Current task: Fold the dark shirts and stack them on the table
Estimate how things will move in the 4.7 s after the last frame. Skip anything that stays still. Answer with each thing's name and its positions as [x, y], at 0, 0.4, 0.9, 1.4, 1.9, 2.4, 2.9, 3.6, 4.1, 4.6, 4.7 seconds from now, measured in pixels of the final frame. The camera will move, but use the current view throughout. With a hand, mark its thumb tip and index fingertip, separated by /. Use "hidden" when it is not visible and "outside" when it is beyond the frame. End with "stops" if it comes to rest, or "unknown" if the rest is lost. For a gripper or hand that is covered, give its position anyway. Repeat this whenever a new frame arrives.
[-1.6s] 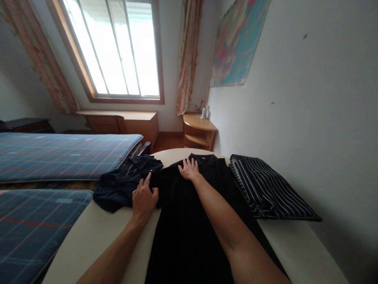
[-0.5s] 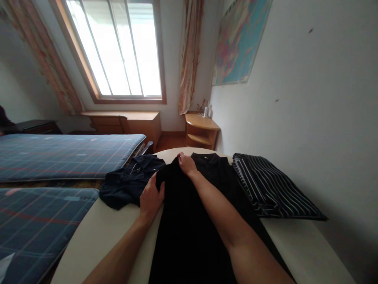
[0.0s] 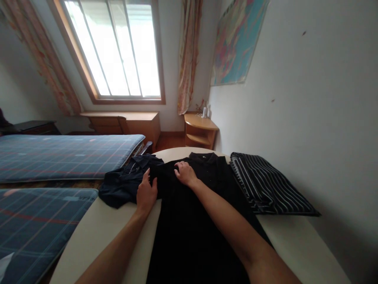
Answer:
black polo shirt: [198, 215] [199, 218] [199, 228] [201, 222] [201, 223] [200, 219] [196, 212] [197, 217] [198, 224] [199, 224] [203, 224]
left hand: [155, 177]/[150, 168] [153, 177]/[149, 170] [160, 175]/[160, 170] [178, 195]/[181, 187] [166, 201]/[169, 196] [163, 198]/[170, 197] [162, 198]/[170, 195] [164, 196]/[168, 195] [164, 197]/[167, 194] [175, 201]/[176, 197] [180, 202]/[181, 198]
right hand: [174, 171]/[174, 165] [168, 187]/[176, 173] [167, 197]/[169, 184] [188, 178]/[188, 170] [194, 177]/[193, 172] [179, 173]/[179, 170] [179, 161]/[175, 159] [167, 175]/[168, 168] [169, 176]/[174, 172] [176, 179]/[173, 167] [181, 177]/[175, 165]

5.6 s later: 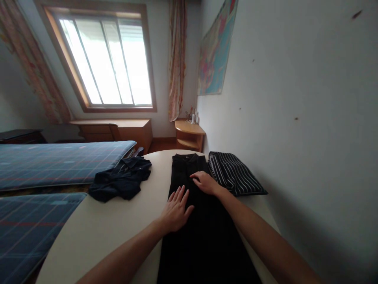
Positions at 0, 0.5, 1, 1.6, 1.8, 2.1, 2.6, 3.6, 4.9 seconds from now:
black polo shirt: [198, 211] [194, 210] [188, 215] [189, 215] [189, 215] [190, 215] stops
left hand: [192, 207]/[190, 191] [183, 211]/[185, 195] [163, 266]/[175, 245] [164, 275]/[180, 277] outside [174, 278]/[183, 279] outside outside/[210, 272] [186, 263]/[200, 234]
right hand: [193, 179]/[189, 177] [192, 184]/[189, 176] [193, 193]/[187, 190] [191, 195]/[186, 190] [191, 196]/[185, 191] [192, 192]/[186, 186] [192, 191]/[187, 187] [193, 189]/[191, 188] [192, 191]/[187, 182]

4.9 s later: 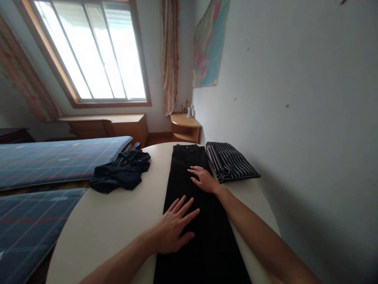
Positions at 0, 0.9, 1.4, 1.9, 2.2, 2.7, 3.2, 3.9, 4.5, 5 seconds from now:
black polo shirt: [194, 199] [194, 196] [190, 188] [188, 185] [188, 185] [192, 189] [188, 191] [188, 191] [187, 193] [187, 194]
left hand: [191, 237]/[202, 212] [184, 194]/[187, 178] [182, 193]/[186, 176] [182, 194]/[185, 175] [182, 194]/[185, 175] [184, 193]/[186, 176] [180, 183]/[182, 170] [187, 198]/[186, 183] [188, 220]/[197, 214] [201, 277]/[205, 269]
right hand: [192, 178]/[187, 170] [185, 167]/[185, 167] [171, 150]/[174, 147] [172, 148]/[172, 148] [173, 150]/[170, 150] [181, 162]/[182, 157] [188, 172]/[192, 164] [189, 176]/[190, 168] [193, 191]/[191, 182] [196, 193]/[191, 187]

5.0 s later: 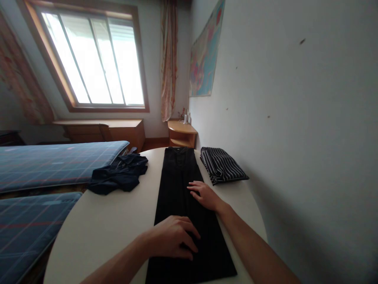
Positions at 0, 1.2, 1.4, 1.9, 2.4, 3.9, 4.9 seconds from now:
black polo shirt: [183, 192] [182, 193] [182, 193] [182, 192] [182, 193] [182, 185] [182, 185]
left hand: [194, 262]/[198, 255] [196, 271]/[199, 268] [196, 271]/[200, 268] [196, 270]/[200, 268] [194, 280]/[197, 273] [193, 242]/[199, 214] [182, 256]/[186, 244]
right hand: [191, 193]/[186, 187] [188, 193]/[183, 194] [189, 194]/[183, 195] [187, 192]/[182, 193] [186, 201]/[182, 187] [182, 190]/[183, 177] [188, 217]/[183, 198]

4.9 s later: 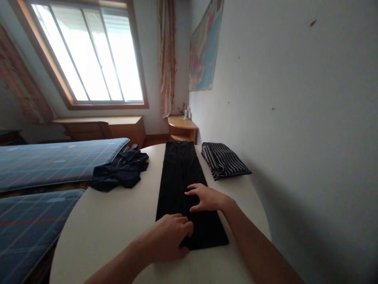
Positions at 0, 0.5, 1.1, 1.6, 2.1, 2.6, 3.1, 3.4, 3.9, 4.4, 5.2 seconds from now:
black polo shirt: [184, 181] [184, 181] [184, 181] [183, 180] [183, 181] [183, 186] [183, 180] [182, 180] [183, 180] [182, 180] [183, 193]
left hand: [185, 252]/[189, 240] [172, 255]/[177, 245] [175, 234]/[177, 232] [168, 222]/[175, 211] [167, 207]/[171, 203] [166, 233]/[169, 232] [165, 189]/[169, 186] [167, 192]/[171, 186] [168, 193]/[171, 186] [168, 192]/[171, 185] [165, 208]/[168, 204]
right hand: [190, 213]/[185, 194] [195, 230]/[196, 223] [191, 252]/[196, 237] [186, 210]/[179, 208] [184, 205]/[180, 200] [187, 234]/[182, 226] [187, 191]/[180, 185] [190, 190]/[186, 178] [195, 189]/[195, 185] [196, 187]/[194, 186] [200, 204]/[197, 204]

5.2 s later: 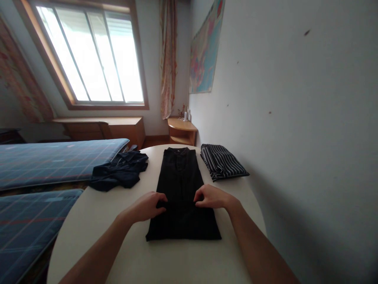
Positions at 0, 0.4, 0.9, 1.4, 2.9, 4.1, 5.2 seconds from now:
black polo shirt: [181, 193] [180, 187] [179, 197] [180, 196] [181, 207] [182, 225] [182, 227]
left hand: [163, 208]/[167, 204] [164, 189]/[167, 187] [164, 202]/[165, 197] [164, 191]/[166, 189] [163, 189]/[164, 186] [163, 201]/[163, 196] [160, 205]/[161, 204]
right hand: [198, 204]/[194, 204] [194, 185]/[191, 184] [194, 198]/[193, 196] [194, 186]/[192, 185] [195, 188]/[192, 185] [196, 197]/[193, 194] [193, 200]/[192, 199]

